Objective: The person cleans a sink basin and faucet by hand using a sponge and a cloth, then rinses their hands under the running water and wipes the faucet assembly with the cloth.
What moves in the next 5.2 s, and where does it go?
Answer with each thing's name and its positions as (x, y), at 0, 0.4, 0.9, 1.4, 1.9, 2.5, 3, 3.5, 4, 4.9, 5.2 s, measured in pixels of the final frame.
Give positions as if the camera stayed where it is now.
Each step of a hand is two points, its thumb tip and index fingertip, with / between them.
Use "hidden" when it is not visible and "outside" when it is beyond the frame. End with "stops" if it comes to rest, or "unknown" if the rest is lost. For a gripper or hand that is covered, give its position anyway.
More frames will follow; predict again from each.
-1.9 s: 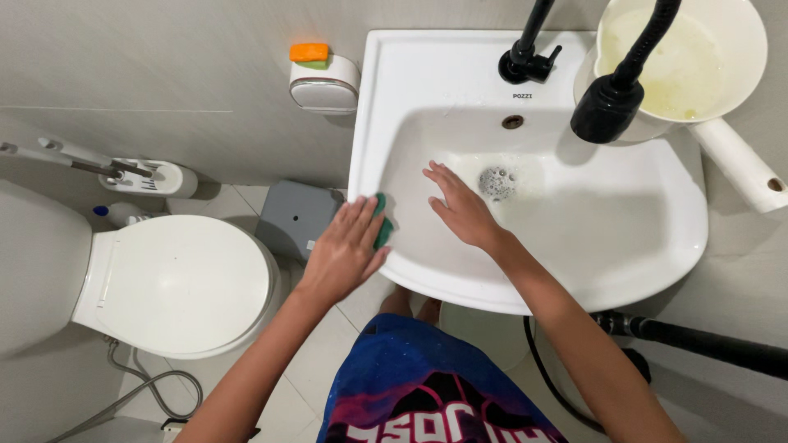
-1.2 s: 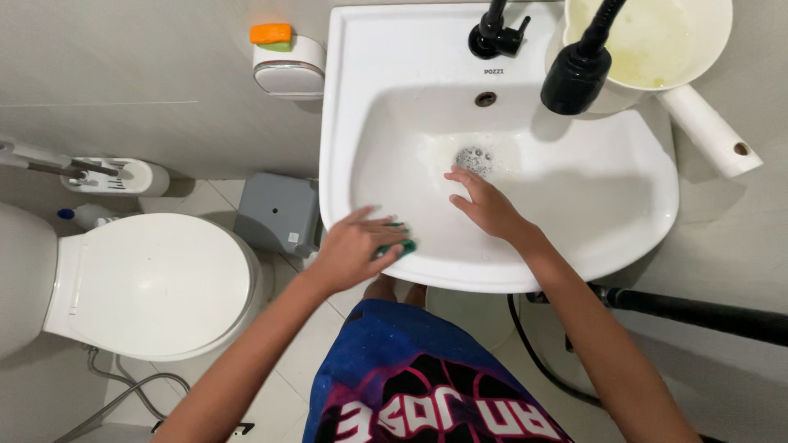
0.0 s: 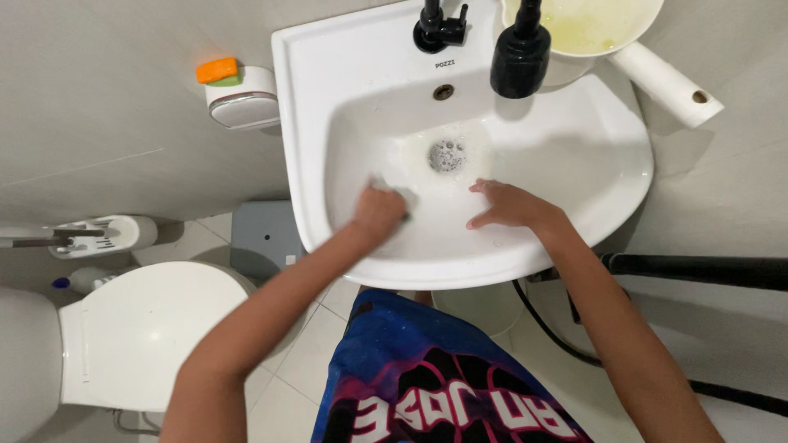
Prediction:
green scouring pad: (404, 214) (432, 212) (399, 163) (476, 176) (467, 193) (569, 147) (585, 140) (571, 115) (505, 153) (483, 116) (504, 107)
left hand: (396, 214)/(390, 213) (429, 223)/(444, 214) (407, 190)/(407, 158) (476, 200)/(479, 179) (448, 206)/(467, 184) (576, 195)/(589, 148) (585, 152)/(593, 109) (574, 138)/(576, 88) (495, 172)/(517, 130) (480, 117)/(471, 116) (488, 95)/(481, 93)
right hand: (475, 229)/(477, 189) (475, 229)/(478, 186) (471, 231)/(471, 180) (478, 224)/(476, 199) (493, 182)/(495, 170) (600, 159)/(599, 141) (606, 155)/(615, 135) (588, 156)/(609, 139) (559, 161)/(600, 138) (505, 152)/(533, 113) (501, 167)/(522, 126)

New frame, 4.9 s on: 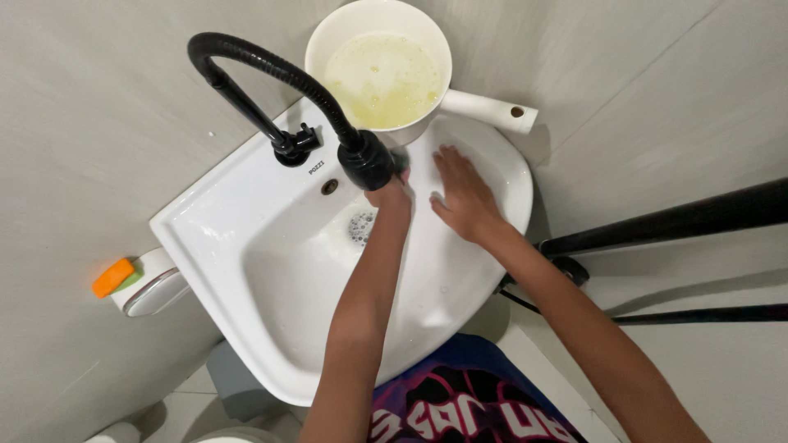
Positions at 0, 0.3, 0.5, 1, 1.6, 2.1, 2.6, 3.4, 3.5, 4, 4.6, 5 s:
green scouring pad: (401, 161) (416, 145) (419, 150) (431, 133) (385, 190) (352, 178) (359, 179) (354, 184) (360, 180) (350, 181) stops
left hand: (399, 164)/(391, 165) (397, 143)/(389, 142) (384, 154)/(385, 144) (415, 129)/(413, 134) (373, 185)/(371, 189) (344, 174)/(343, 186) (346, 184)/(350, 186) (357, 200)/(350, 192) (356, 190)/(354, 194) (356, 183)/(355, 187) (349, 187)/(348, 191) (353, 186)/(358, 190)
right hand: (433, 199)/(440, 156) (437, 210)/(436, 166) (435, 207)/(432, 164) (439, 219)/(437, 190) (435, 222)/(426, 183) (401, 225)/(415, 183) (406, 221)/(410, 184) (406, 228)/(411, 188) (409, 230)/(410, 189) (398, 223)/(402, 198) (358, 202)/(350, 158) (369, 198)/(353, 155)

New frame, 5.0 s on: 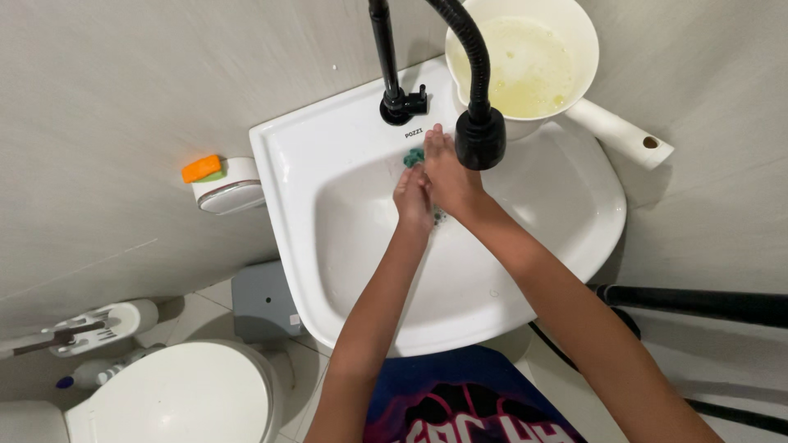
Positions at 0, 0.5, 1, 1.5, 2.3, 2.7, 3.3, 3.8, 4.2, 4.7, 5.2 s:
green scouring pad: (415, 158) (418, 156) (401, 173) (379, 176) (374, 185) (386, 202) (382, 199) (397, 202) (425, 256) (416, 255) (392, 206)
left hand: (418, 161)/(421, 166) (417, 168)/(417, 167) (385, 182)/(388, 178) (357, 189)/(358, 183) (357, 198)/(360, 198) (375, 207)/(374, 215) (371, 203)/(371, 208) (383, 203)/(387, 207) (412, 251)/(411, 251) (400, 250)/(402, 251) (379, 203)/(381, 206)
right hand: (433, 177)/(434, 130) (438, 174)/(434, 129) (443, 180)/(439, 129) (437, 179)/(436, 131) (455, 164)/(436, 131) (467, 172)/(442, 136) (440, 215)/(437, 169) (446, 246)/(446, 212) (423, 259)/(423, 221) (411, 235)/(423, 205) (458, 191)/(429, 200)

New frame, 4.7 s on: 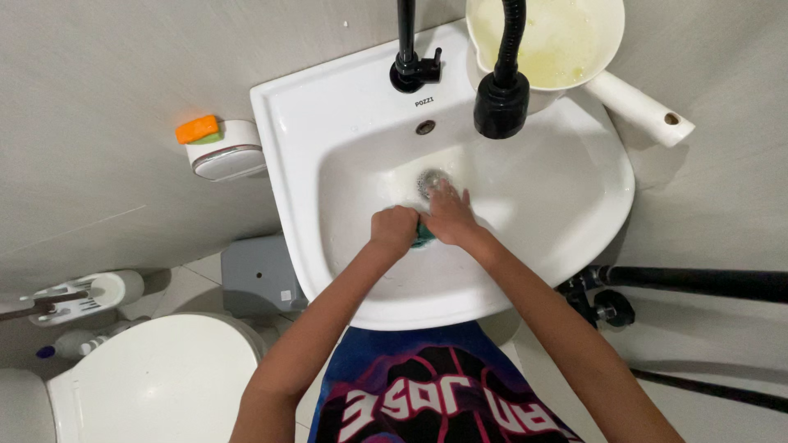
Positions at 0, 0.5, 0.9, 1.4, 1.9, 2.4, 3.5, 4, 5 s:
green scouring pad: (422, 233) (399, 183) (435, 235) (428, 236) (421, 236) (434, 211) hidden (599, 37) (559, 20)
black faucet lever: (433, 65) (433, 65) (433, 65) (433, 65) (433, 65) (433, 65) (433, 65) (433, 65) (463, 46)
left hand: (407, 227)/(408, 228) (386, 179)/(389, 183) (419, 230)/(419, 229) (446, 168)/(447, 173) (405, 228)/(409, 230) (422, 202)/(424, 207) (445, 180)/(456, 179) (463, 149)/(473, 146) (450, 42)/(462, 66)
right hand: (418, 213)/(431, 183) (470, 168)/(440, 176) (470, 175)/(465, 172) (490, 169)/(485, 168) (455, 178)/(454, 178) (432, 194)/(420, 184) (506, 143)/(500, 170) (611, 27)/outside (527, 155)/(514, 152)

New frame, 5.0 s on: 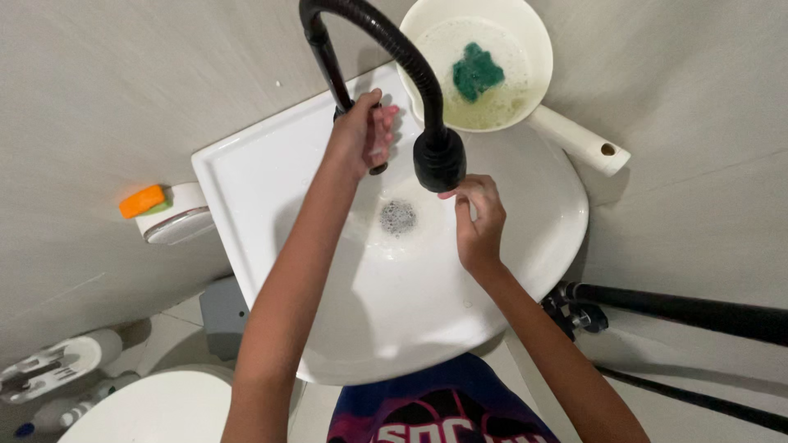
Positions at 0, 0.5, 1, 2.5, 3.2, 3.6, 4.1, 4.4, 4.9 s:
left hand: (378, 91)/(393, 112) (381, 96)/(385, 114) (373, 124)/(385, 143) (443, 180)/(435, 179) (353, 154)/(380, 129) (347, 159)/(362, 138) (364, 167)/(398, 147) (294, 161)/(308, 136) (381, 170)/(411, 153)
right hand: (462, 195)/(449, 193) (410, 190)/(397, 185) (416, 155)/(421, 178) (442, 165)/(410, 160) (426, 142)/(407, 130) (435, 156)/(409, 137) (441, 166)/(418, 149) (373, 144)/(342, 132) (460, 179)/(439, 158)

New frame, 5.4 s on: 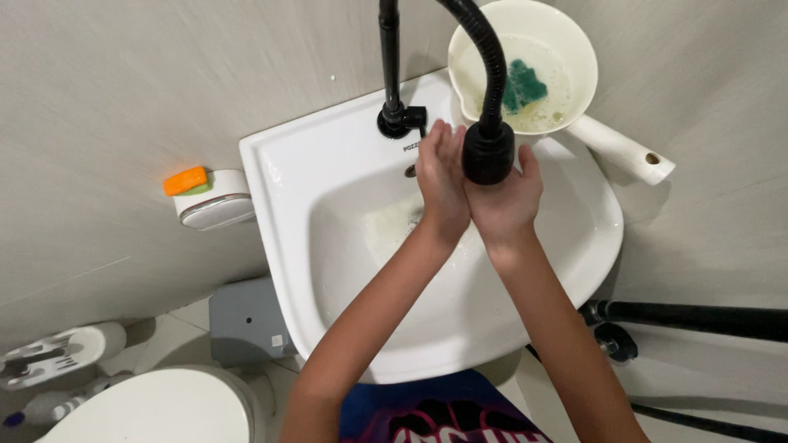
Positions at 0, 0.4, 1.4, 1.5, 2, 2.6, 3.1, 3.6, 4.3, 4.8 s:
white plastic water dipper: (523, 70) (523, 70) (577, 126) (593, 147) (587, 280) outside outside outside outside outside
left hand: (432, 129)/(456, 125) (457, 173)/(478, 174) (526, 185)/(522, 193) (527, 203)/(526, 212) (521, 317)/(517, 325) outside outside outside outside outside
right hand: (519, 152)/(484, 133) (537, 175)/(517, 156) (592, 116)/(620, 105) (580, 119)/(618, 93) (573, 203)/(576, 185) (273, 313)/(273, 289) (138, 415)/(127, 401) (117, 427)/(119, 415) outside outside

